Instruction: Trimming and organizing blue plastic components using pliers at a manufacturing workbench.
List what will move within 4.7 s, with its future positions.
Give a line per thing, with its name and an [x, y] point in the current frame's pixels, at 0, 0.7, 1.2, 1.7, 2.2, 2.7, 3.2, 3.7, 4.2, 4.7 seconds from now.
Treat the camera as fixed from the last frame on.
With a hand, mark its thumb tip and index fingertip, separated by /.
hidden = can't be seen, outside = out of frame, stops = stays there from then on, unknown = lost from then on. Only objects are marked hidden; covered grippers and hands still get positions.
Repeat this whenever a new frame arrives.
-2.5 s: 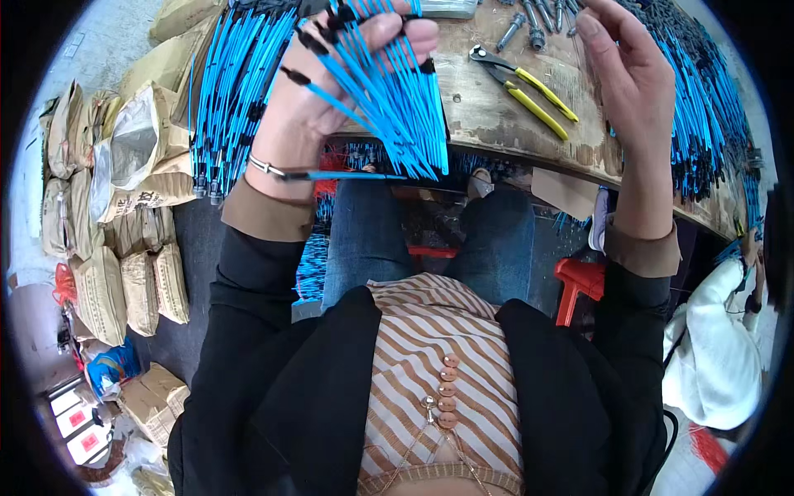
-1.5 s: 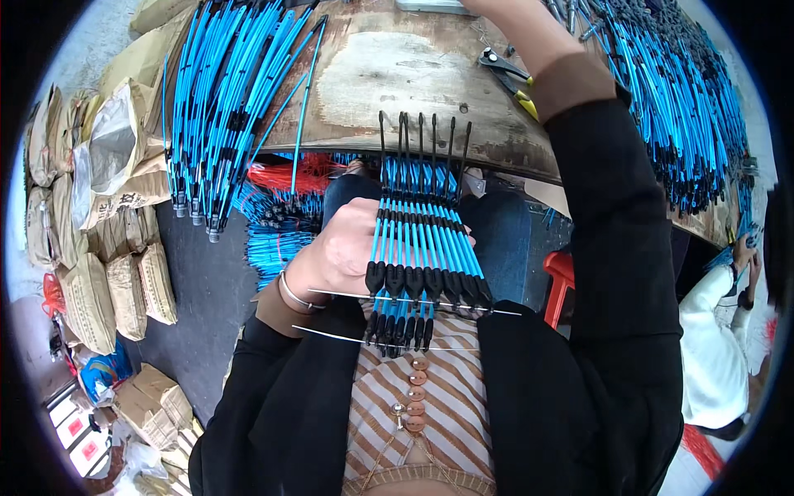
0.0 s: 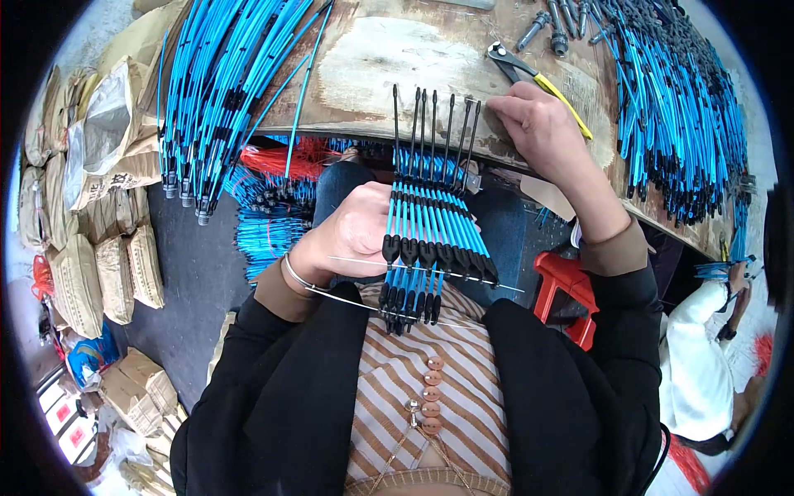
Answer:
bundle of blue and black umbrella ribs: [429, 221] [426, 218] [422, 209] [423, 206] [427, 207] [426, 204] [425, 202] [421, 200] [415, 198] [415, 198]
thin metal wire: [484, 102] [470, 96] [461, 87] [447, 78] [469, 97] [469, 95] [464, 90] [450, 85] [442, 80] [434, 78]
left hand: [417, 249]/[436, 239] [413, 246]/[434, 232] [405, 245]/[420, 237] [410, 241]/[420, 231] [415, 241]/[428, 229] [417, 237]/[423, 232] [412, 239]/[418, 233] [417, 234]/[420, 225] stops
right hand: [502, 113]/[495, 106] [490, 102]/[484, 95] [483, 91]/[475, 86] [472, 87]/[461, 78] [499, 101]/[482, 95] [495, 99]/[483, 98] [488, 93]/[479, 92] [480, 88]/[472, 89] [475, 87]/[464, 87] [480, 86]/[459, 88]

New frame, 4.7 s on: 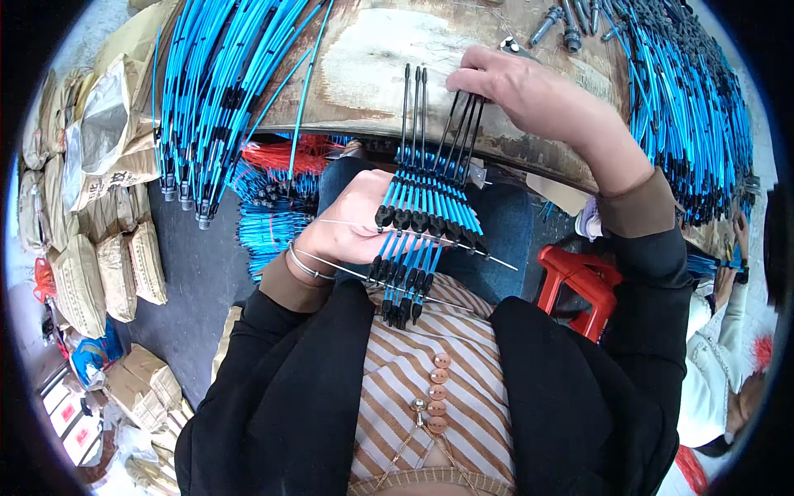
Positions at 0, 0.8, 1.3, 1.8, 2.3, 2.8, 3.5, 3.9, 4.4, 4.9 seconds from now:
bundle of blue and black umbrella ribs: [426, 201] [429, 198] [423, 192] [424, 196] [422, 190] [419, 188] [426, 299] [444, 263] [440, 253] [467, 224]
thin metal wire: [444, 74] [460, 82] [444, 71] [446, 73] [426, 66] [416, 61] hidden hidden hidden hidden
right hand: [493, 84]/[470, 85] [502, 85]/[484, 88] [489, 85]/[463, 82] [483, 88]/[456, 80] [472, 82]/[451, 77] [461, 86]/[429, 82] [440, 261]/[424, 253] [471, 278]/[452, 252] [427, 255]/[462, 214] [463, 223]/[463, 208]

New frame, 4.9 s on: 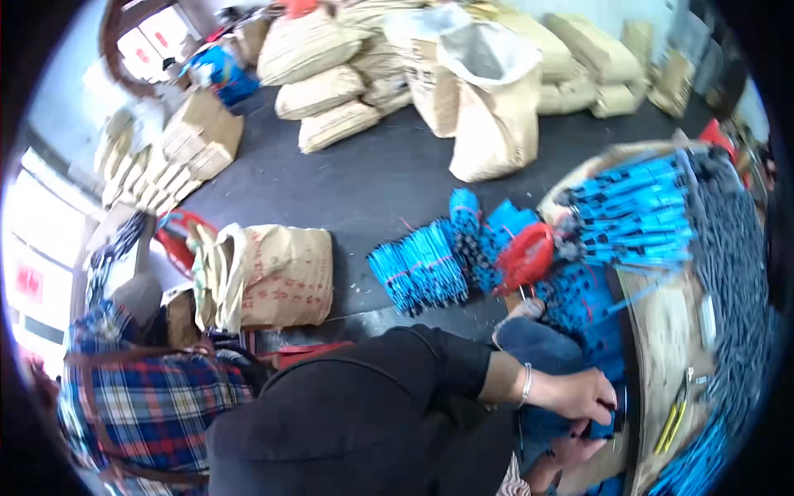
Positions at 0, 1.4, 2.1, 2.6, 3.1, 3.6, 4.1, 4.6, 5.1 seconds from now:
bundle of blue and black umbrella ribs: [602, 425] [585, 415] [591, 414] [584, 411] [581, 410] [585, 411] [589, 410] stops
gray plastic notched hub: hidden hidden [745, 270] [633, 368] [630, 372] [630, 377] stops
left hand: [600, 419]/[594, 418] [730, 265]/[738, 255] [751, 266]/[752, 262] [638, 359]/[649, 356] [629, 369]/[647, 359] [630, 371]/[646, 361] [628, 374]/[646, 363] [615, 398]/[642, 378] [613, 393]/[641, 373]
right hand: [584, 424]/[589, 417] [579, 406]/[593, 406] [587, 406]/[602, 407] stops

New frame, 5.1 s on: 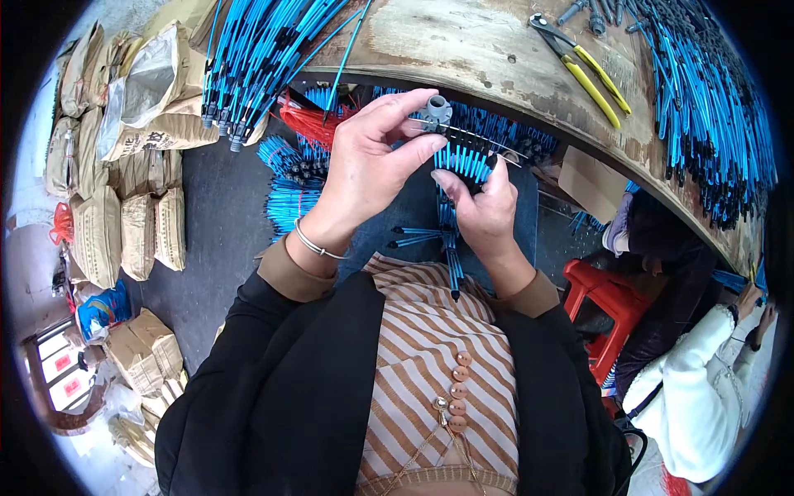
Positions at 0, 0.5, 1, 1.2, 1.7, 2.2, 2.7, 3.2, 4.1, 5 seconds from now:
bundle of blue and black umbrella ribs: [457, 180] [450, 179] [442, 181] [436, 185] [434, 194] [442, 202] [458, 164] [433, 170] [416, 189] [412, 190]
gray plastic notched hub: [435, 113] [426, 126] [413, 120] [411, 126] [399, 142] [409, 145] [448, 80] [403, 101] [369, 124] [372, 126]
left hand: [436, 150]/[435, 95] [417, 156]/[421, 108] [411, 149]/[410, 102] [408, 155]/[411, 106] [393, 169]/[405, 119] [401, 171]/[415, 126] [444, 105]/[445, 90] [420, 126]/[412, 105] [383, 151]/[382, 129] [382, 157]/[387, 137]
right hand: [440, 175]/[463, 157] [441, 172]/[460, 153] [436, 167]/[453, 149] [429, 170]/[452, 150] [426, 177]/[442, 168] [435, 171]/[448, 180] [457, 119]/[467, 127] [420, 149]/[439, 147] [408, 160]/[428, 157] [404, 165]/[426, 165]

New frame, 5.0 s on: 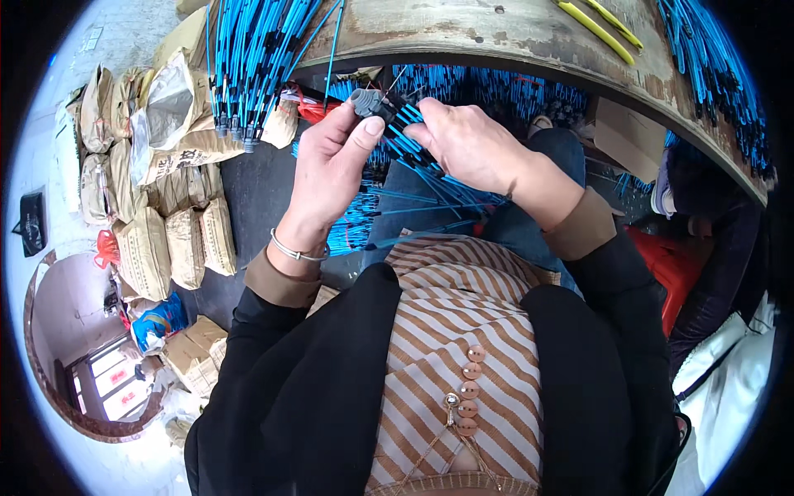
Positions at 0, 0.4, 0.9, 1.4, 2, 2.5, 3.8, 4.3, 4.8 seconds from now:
bundle of blue and black umbrella ribs: [422, 159] [418, 169] [426, 193] [434, 179] [445, 177] [423, 168] [440, 166] [429, 167] [433, 180]
gray plastic notched hub: [367, 102] [364, 103] [370, 150] [377, 120] [390, 121] [375, 103] [377, 91] [378, 117] [378, 129]
left hand: [382, 130]/[386, 110] [385, 121]/[382, 103] [388, 171]/[391, 124] [410, 145]/[401, 106] [423, 145]/[414, 114] [414, 114]/[399, 105] [417, 105]/[407, 103] [417, 133]/[404, 107] [425, 154]/[406, 118]
right hand: [410, 135]/[434, 131] [406, 139]/[430, 137] [415, 168]/[435, 164] [418, 146]/[425, 137] [423, 137]/[408, 121] [416, 145]/[414, 126] [455, 169]/[454, 144] [435, 183]/[436, 160] [446, 183]/[438, 166]

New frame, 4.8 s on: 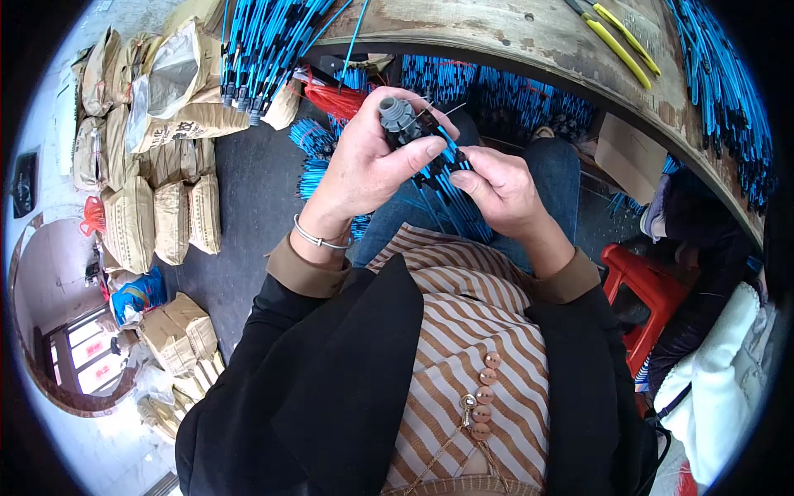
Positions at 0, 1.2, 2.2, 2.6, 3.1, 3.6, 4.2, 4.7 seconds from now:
bundle of blue and black umbrella ribs: [444, 176] [436, 174] [442, 194] [442, 199] [436, 189] [435, 181] [456, 198] [476, 199]
gray plastic notched hub: [397, 117] [391, 115] [395, 141] [396, 142] [395, 130] [395, 123] [418, 128] [443, 126]
left hand: [442, 148]/[427, 110] [435, 130]/[425, 104] [439, 170]/[436, 134] [437, 165]/[434, 137] [450, 141]/[444, 131] [438, 137]/[441, 126] [457, 146]/[456, 129] [486, 149]/[465, 127]
right hand: [454, 181]/[448, 163] [441, 178]/[445, 161] [453, 192]/[452, 178] [451, 180]/[450, 178] [452, 179]/[452, 166] [452, 176]/[455, 156] [472, 173]/[465, 157] [489, 177]/[485, 165]

